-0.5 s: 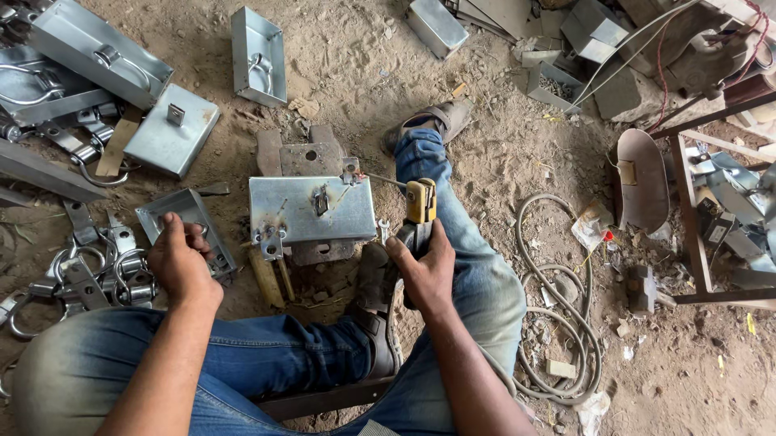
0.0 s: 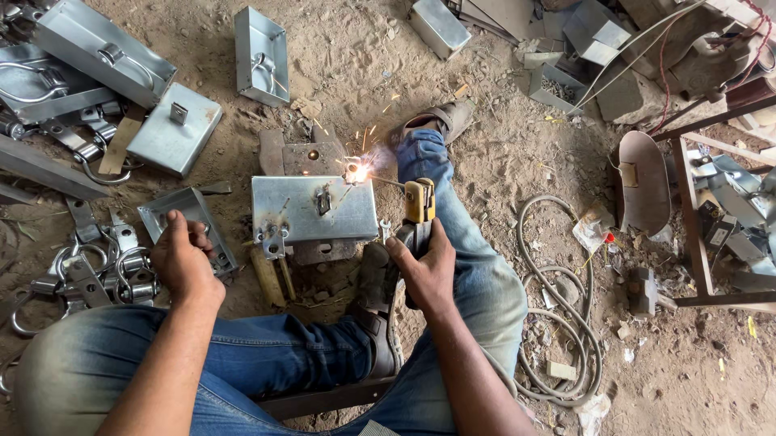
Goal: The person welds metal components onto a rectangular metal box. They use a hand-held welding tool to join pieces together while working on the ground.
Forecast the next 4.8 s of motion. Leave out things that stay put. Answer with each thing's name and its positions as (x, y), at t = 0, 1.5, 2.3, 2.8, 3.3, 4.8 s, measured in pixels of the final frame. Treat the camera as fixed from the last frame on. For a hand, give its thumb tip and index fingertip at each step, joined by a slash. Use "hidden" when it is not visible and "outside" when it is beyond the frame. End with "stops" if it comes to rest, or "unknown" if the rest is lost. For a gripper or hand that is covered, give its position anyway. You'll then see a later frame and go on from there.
yellow and black welding electrode holder: (418, 216) (419, 218) (410, 218) (427, 220) (413, 219) (486, 221)
right hand: (391, 239)/(408, 232) (389, 242)/(409, 230) (379, 244)/(402, 232) (395, 240)/(414, 231) (382, 245)/(406, 235) (452, 237)/(475, 228)

